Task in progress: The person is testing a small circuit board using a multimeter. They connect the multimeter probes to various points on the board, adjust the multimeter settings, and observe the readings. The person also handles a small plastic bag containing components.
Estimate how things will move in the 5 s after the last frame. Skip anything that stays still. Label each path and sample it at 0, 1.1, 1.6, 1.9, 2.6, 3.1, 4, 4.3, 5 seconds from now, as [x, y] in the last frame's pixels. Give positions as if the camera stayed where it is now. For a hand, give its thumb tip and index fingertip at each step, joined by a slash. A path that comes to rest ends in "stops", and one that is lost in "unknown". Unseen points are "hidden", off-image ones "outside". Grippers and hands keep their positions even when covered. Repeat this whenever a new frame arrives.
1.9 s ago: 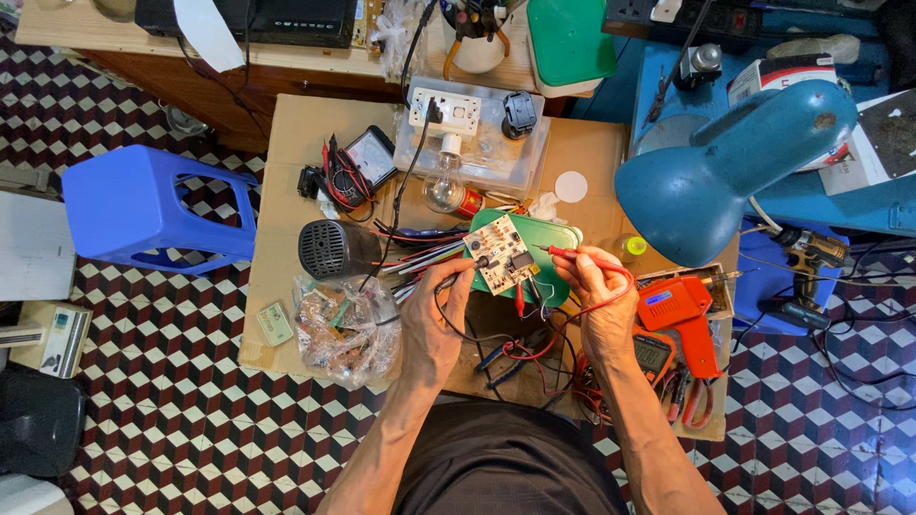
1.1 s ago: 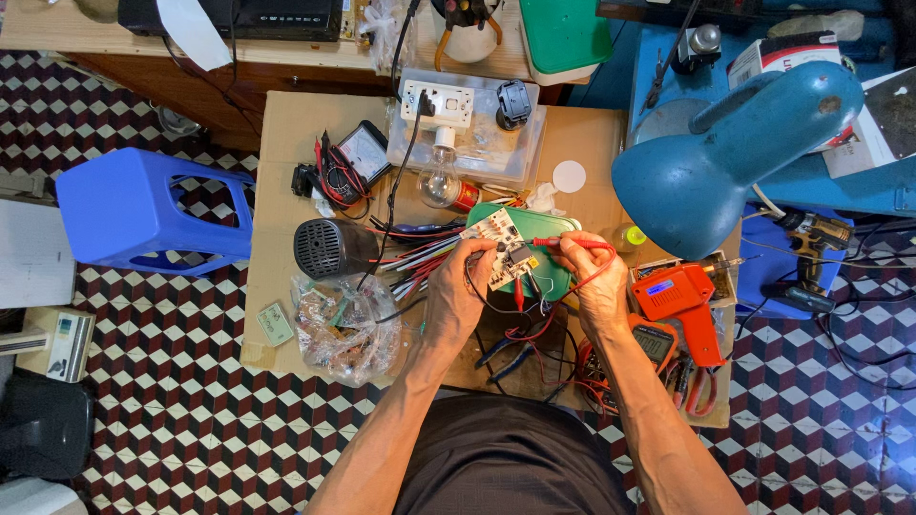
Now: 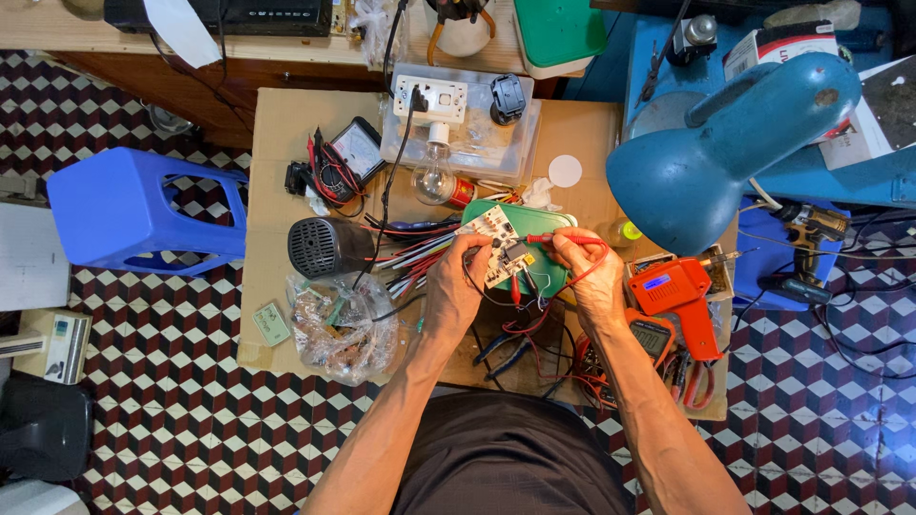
right hand: [560, 239]/[557, 233] [547, 244]/[545, 236] [544, 246]/[544, 236] [542, 250]/[543, 238] [539, 249]/[539, 239] stops

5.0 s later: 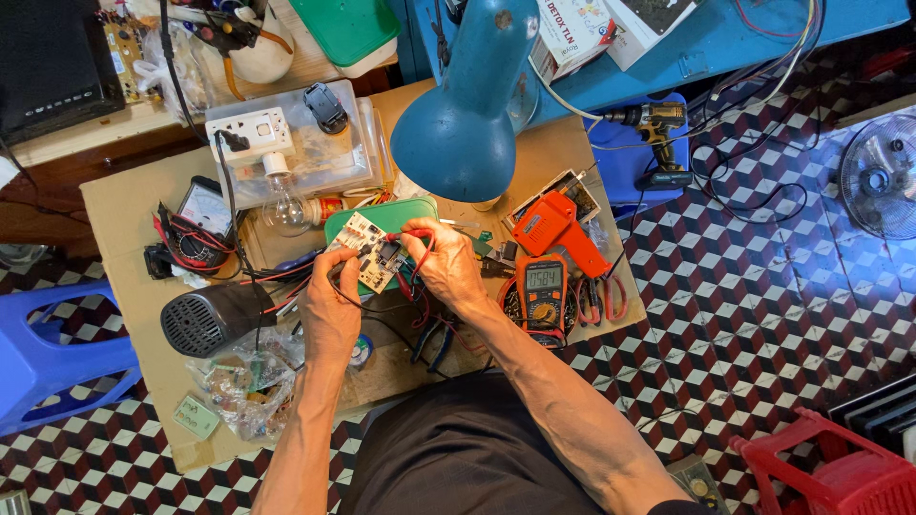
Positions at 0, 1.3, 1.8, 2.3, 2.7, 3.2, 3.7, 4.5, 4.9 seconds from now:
red multimeter probe: [404, 236] [397, 250] [367, 333] [346, 341] [316, 349] [350, 268] [355, 262] stops
black multimeter probe: [339, 266] [357, 280] [386, 276] [417, 271] [443, 266] [420, 234] [415, 234] stops
left hand: [354, 262]/[350, 254] [368, 280]/[364, 267] [381, 368]/[337, 307] [359, 347]/[339, 318] [333, 339]/[312, 316] [357, 269]/[347, 260] [364, 262]/[354, 254] stops
right hand: [404, 239]/[406, 230] [405, 269]/[404, 247] [405, 388]/[359, 355] [421, 374]/[397, 347] [452, 270]/[442, 241] [427, 238]/[426, 227] stops

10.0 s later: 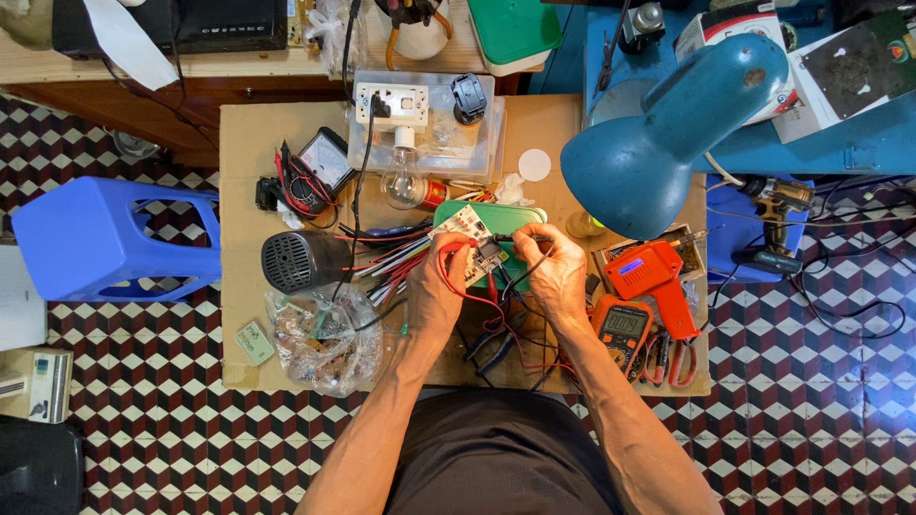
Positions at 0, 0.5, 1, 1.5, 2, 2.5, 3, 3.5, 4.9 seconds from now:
red multimeter probe: [458, 246] [452, 247] [455, 243] [454, 243] [455, 243] [455, 243] [455, 243] [454, 243] [483, 373]
black multimeter probe: [510, 237] [510, 238] [512, 235] [512, 235] [511, 236] [511, 236] [510, 236] [510, 235] [548, 302]
right hand: [519, 235]/[518, 232] [509, 235]/[507, 235] [513, 232]/[509, 236] [513, 231]/[509, 235] [512, 231]/[509, 233] [513, 231]/[509, 235] [512, 232]/[508, 235] [513, 231]/[509, 235] [544, 332]/[545, 310]

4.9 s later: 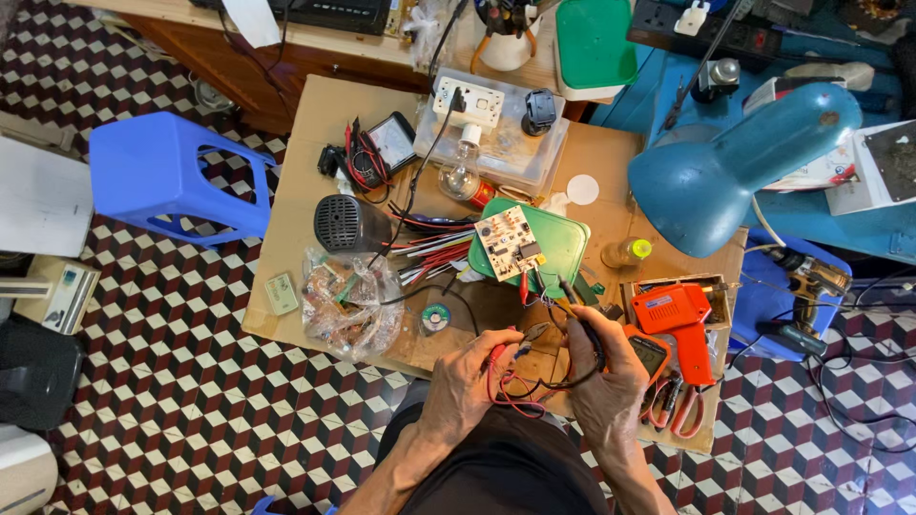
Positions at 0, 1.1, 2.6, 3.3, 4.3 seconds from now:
red multimeter probe: [499, 353] [422, 346] hidden hidden hidden
black multimeter probe: [575, 302] [484, 325] hidden hidden hidden
small pale green labelled case: [281, 293] [281, 293] [281, 293] [281, 293] [263, 302]
thin red and black wire with connector: hidden hidden [505, 322] [462, 333] [413, 360]
left hand: [514, 352]/[514, 334] [403, 363]/[427, 302] [461, 292]/[432, 237] [479, 298]/[446, 221] [267, 315]/[270, 316]
right hand: [565, 329]/[570, 309] [447, 384]/[463, 369] [516, 329]/[518, 318] [470, 337]/[476, 323] [425, 356]/[433, 351]

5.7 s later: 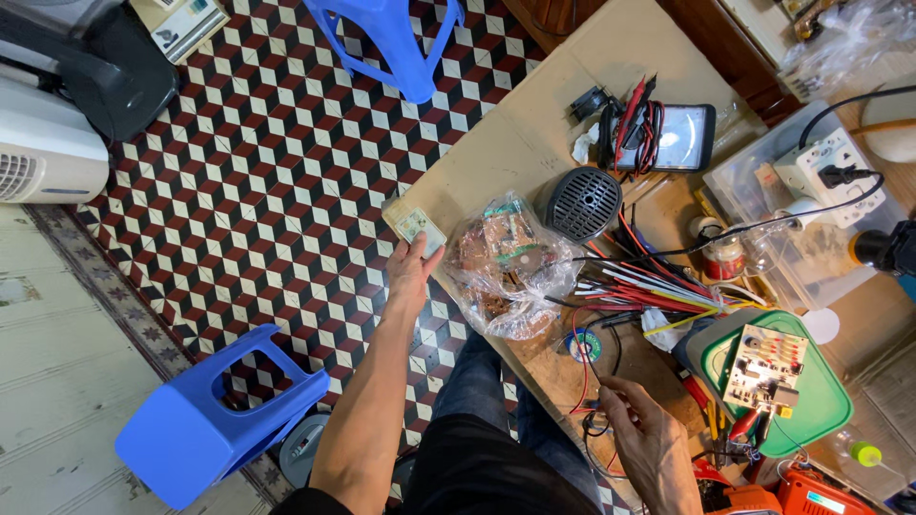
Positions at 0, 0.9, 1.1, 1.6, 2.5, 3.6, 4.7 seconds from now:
small pale green labelled case: [419, 232] [412, 239] [419, 236] [448, 229] [510, 256] stops
thin red and black wire with connector: [590, 381] [549, 360] [569, 376] [614, 384] [761, 458] [786, 465] hidden
left hand: [422, 236]/[425, 233] [417, 240]/[419, 238] [421, 241]/[420, 237] [443, 239]/[417, 226] [769, 412]/[790, 334] [771, 405]/[803, 319] [775, 397]/[810, 319]
right hand: [608, 395]/[605, 384] [559, 384]/[557, 371] [567, 395]/[569, 383] [605, 405]/[605, 392] [778, 468]/[781, 448] [784, 476]/[793, 455] [803, 404]/[825, 394]

